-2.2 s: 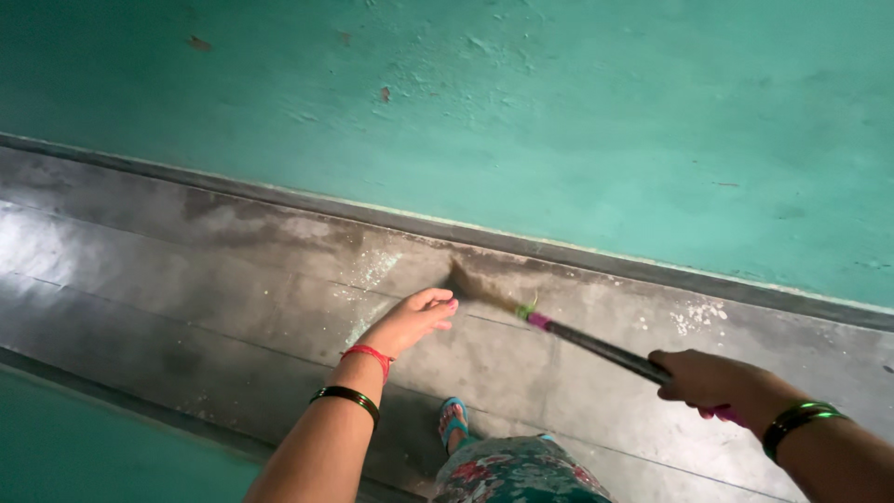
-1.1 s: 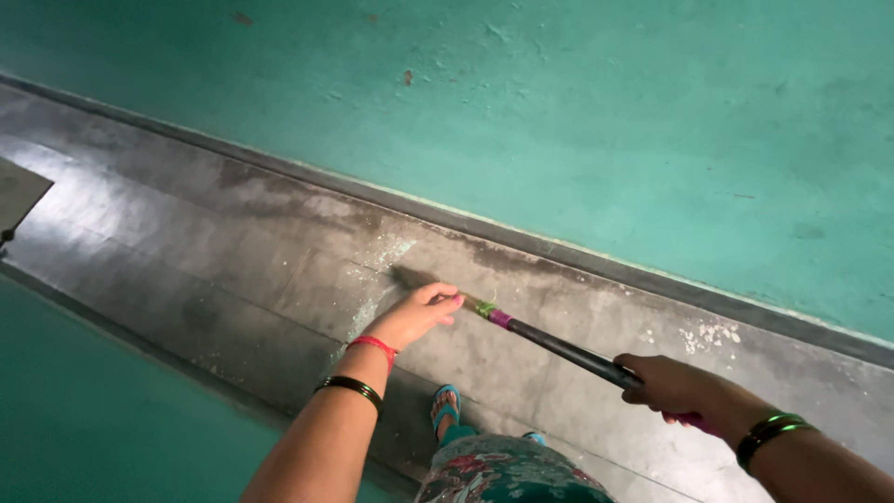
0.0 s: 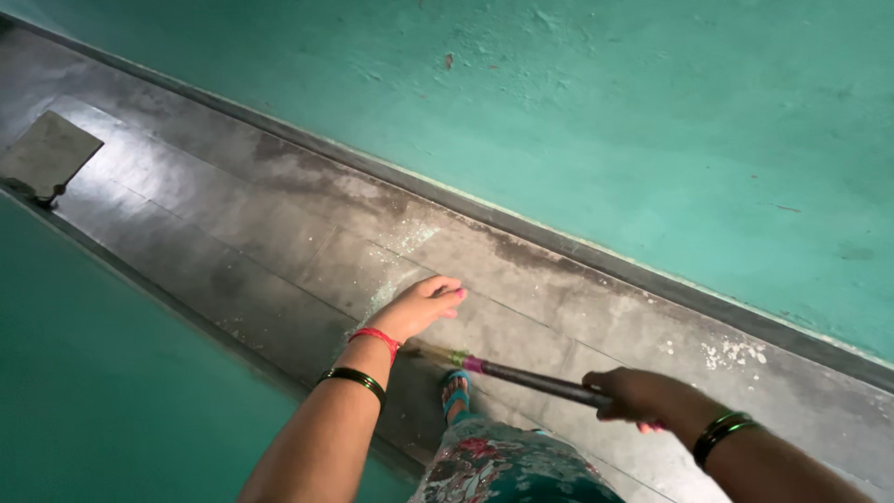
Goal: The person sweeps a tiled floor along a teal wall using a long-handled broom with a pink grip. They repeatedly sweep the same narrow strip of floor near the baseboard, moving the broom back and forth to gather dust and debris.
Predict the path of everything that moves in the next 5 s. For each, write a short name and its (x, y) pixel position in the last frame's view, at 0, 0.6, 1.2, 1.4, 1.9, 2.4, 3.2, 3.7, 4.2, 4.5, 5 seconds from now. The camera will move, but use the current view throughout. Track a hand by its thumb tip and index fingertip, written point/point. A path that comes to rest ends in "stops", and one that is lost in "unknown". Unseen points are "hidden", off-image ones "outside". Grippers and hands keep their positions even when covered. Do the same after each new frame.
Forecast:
grass broom with black and pink handle: (524, 379) (543, 325) (516, 305) (486, 312) (499, 283) (478, 285) (442, 265) (448, 267) (469, 287) (426, 301) (536, 302)
left hand: (459, 294)/(458, 289) (422, 290)/(423, 284) (392, 270)/(398, 267) (393, 271)/(399, 267) (386, 267)/(396, 264) (363, 256)/(375, 256) (353, 261)/(367, 260) (352, 261)/(366, 263) (356, 262)/(370, 262) stops
right hand: (604, 414)/(591, 396) (578, 369)/(580, 356) (543, 359)/(548, 340) (529, 365)/(533, 346) (530, 335)/(532, 320) (498, 336)/(506, 317) (471, 309)/(474, 295) (474, 310)/(476, 299) (487, 343)/(496, 323) (466, 351)/(470, 323) (581, 351)/(581, 335)

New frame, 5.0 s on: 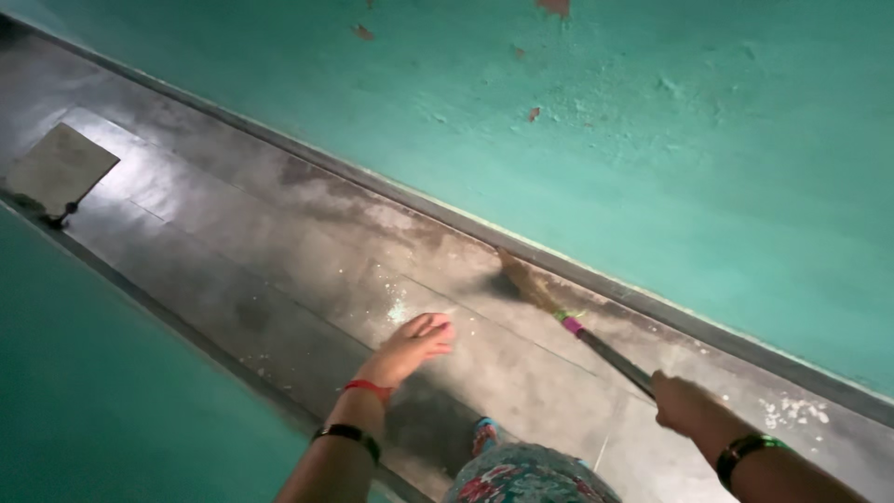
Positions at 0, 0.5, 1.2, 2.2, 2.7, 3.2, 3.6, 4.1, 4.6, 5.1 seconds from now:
grass broom with black and pink handle: (608, 354) (560, 371) (580, 342) (593, 368) (597, 340) (560, 392) (560, 335) (539, 366) (537, 371) (582, 318)
left hand: (444, 329)/(447, 324) (448, 335)/(451, 326) (469, 343)/(465, 334) (480, 344)/(472, 333) (463, 350)/(462, 342) (462, 333)/(459, 329) (434, 343)/(438, 337) (422, 336)/(420, 331) (413, 331)/(413, 327) (421, 337)/(423, 330)
right hand: (664, 410)/(660, 391) (640, 413)/(621, 388) (654, 368)/(635, 350) (647, 378)/(630, 362) (644, 352)/(630, 337) (608, 390)/(596, 378) (602, 351)/(590, 335) (581, 373)/(571, 363) (586, 368)/(574, 358) (623, 333)/(615, 317)

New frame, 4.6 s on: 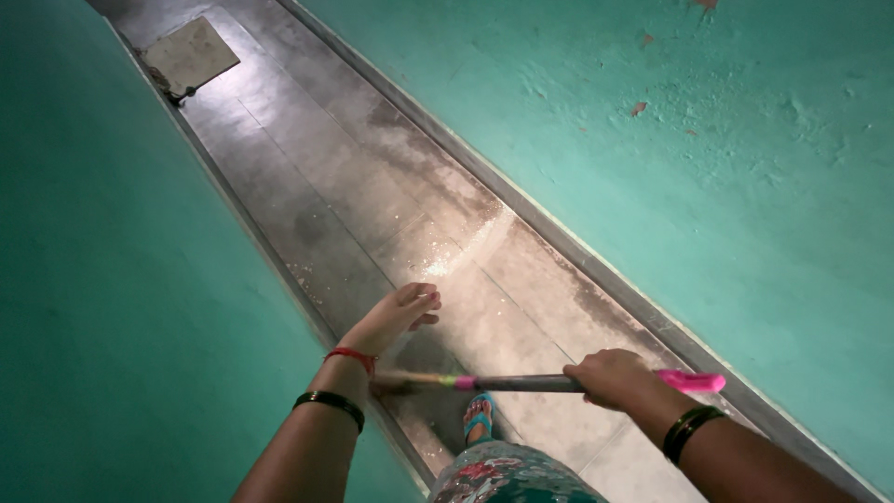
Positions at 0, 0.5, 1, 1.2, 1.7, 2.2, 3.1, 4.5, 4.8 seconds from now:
grass broom with black and pink handle: (538, 383) (603, 348) (637, 363) (598, 364) (535, 359) (557, 316) (533, 324) (510, 338) (510, 338)
left hand: (433, 297)/(434, 294) (439, 305)/(443, 300) (487, 321)/(487, 310) (488, 326)/(488, 315) (469, 328)/(471, 320) (465, 293)/(468, 283) (422, 245)/(431, 248) (432, 238)/(439, 244) (437, 240)/(444, 243)
right hand: (589, 399)/(580, 385) (640, 380)/(638, 361) (668, 411)/(674, 394) (595, 394)/(600, 400) (531, 375)/(532, 384) (536, 303)/(533, 306) (543, 380)/(549, 350) (526, 403)/(532, 370) (538, 408)/(544, 383)

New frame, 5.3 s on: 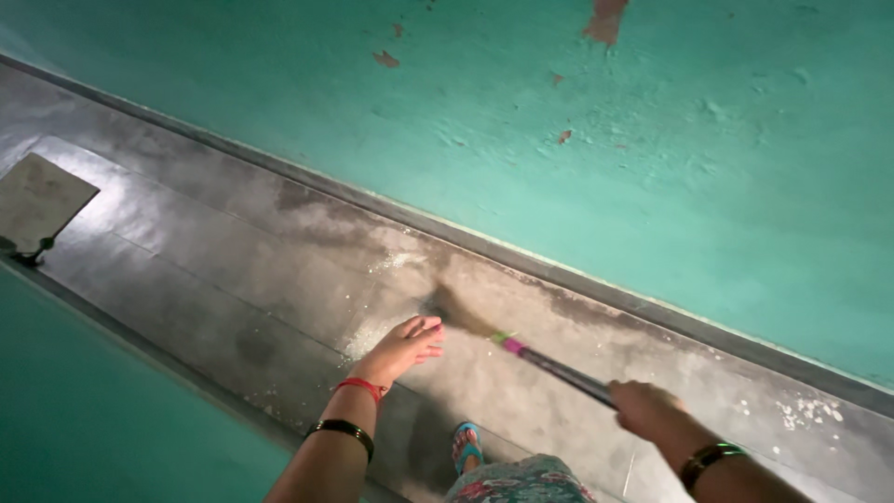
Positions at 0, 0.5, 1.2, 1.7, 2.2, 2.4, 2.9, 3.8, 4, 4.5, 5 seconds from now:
grass broom with black and pink handle: (570, 376) (607, 363) (572, 374) (588, 375) (586, 354) (593, 322) (587, 363) (567, 341) (569, 311) (553, 375) (532, 370)
left hand: (438, 328)/(440, 324) (440, 330)/(442, 324) (425, 317)/(432, 312) (423, 311)/(430, 306) (446, 311)/(448, 307) (450, 310)/(451, 302) (456, 304)/(457, 298) (450, 311)/(448, 304) (444, 316)/(436, 310) (450, 309)/(446, 301) (434, 319)/(433, 313)
right hand: (623, 416)/(617, 401) (669, 417)/(668, 400) (647, 419)/(644, 400) (655, 383)/(645, 381) (646, 346)/(643, 332) (641, 335)/(638, 320) (638, 342)/(627, 328) (611, 344)/(611, 328) (613, 323)/(616, 310) (600, 369)/(597, 354) (573, 375)/(570, 361)

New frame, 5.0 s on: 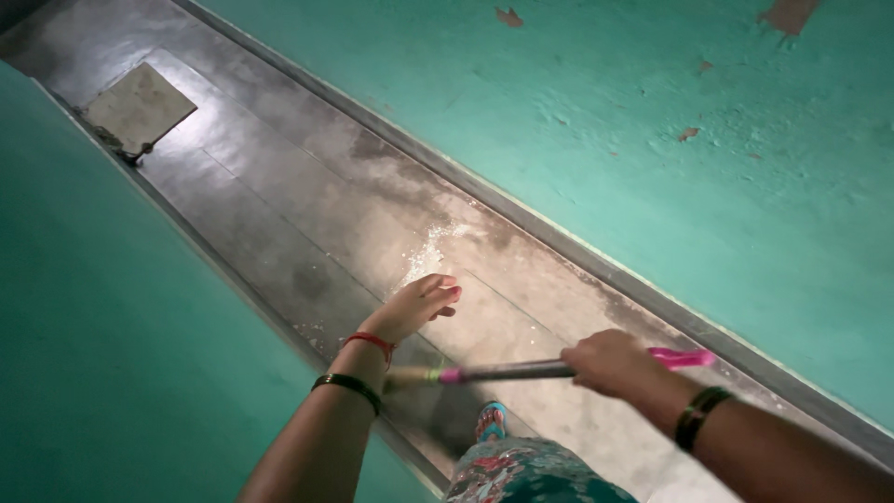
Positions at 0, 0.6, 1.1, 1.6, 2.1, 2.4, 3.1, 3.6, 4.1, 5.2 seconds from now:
grass broom with black and pink handle: (538, 369) (530, 353) (532, 336) (563, 342) (591, 340) (597, 314) (610, 328) (619, 333) (593, 358) (570, 353)
left hand: (455, 292)/(454, 285) (443, 288)/(441, 283) (434, 288)/(435, 286) (464, 284)/(463, 278) (462, 283)/(462, 275) (460, 283)/(460, 277) (458, 287)/(455, 280) (471, 303)/(471, 292) (470, 315)/(470, 307) (449, 247)/(457, 252)
right hand: (578, 386)/(578, 372) (560, 372)/(562, 361) (570, 362)/(572, 359) (593, 362)/(598, 355) (641, 351)/(640, 347) (633, 339)/(635, 334) (651, 354)/(654, 343) (659, 361)/(664, 352) (613, 397)/(623, 404) (556, 355)/(545, 357)

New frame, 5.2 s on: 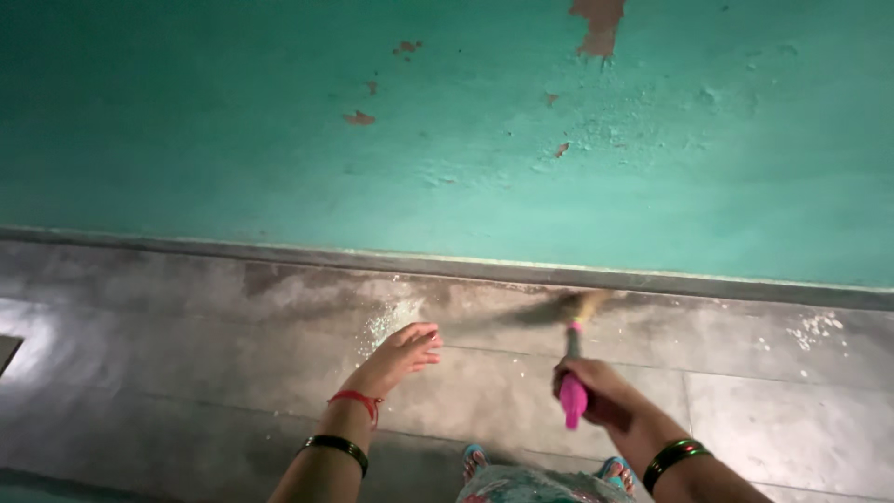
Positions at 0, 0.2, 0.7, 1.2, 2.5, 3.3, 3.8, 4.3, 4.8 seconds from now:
grass broom with black and pink handle: (574, 352) (528, 363) (490, 364) (532, 358) (563, 326) (560, 316) (526, 348) (535, 366) (541, 342)
left hand: (432, 332)/(436, 330) (448, 335)/(453, 330) (417, 343)/(421, 341) (400, 350)/(400, 348) (409, 339)/(409, 337) (405, 340)/(408, 338) (411, 336)/(414, 334) (400, 342)/(405, 340) (415, 346)/(413, 345)
right hand: (565, 361)/(558, 369) (520, 378)/(521, 388) (499, 396)/(498, 378) (580, 397)/(569, 376) (629, 349)/(618, 335) (615, 348)/(609, 335) (577, 360)/(570, 346) (583, 347)/(573, 337) (587, 342)/(574, 330)

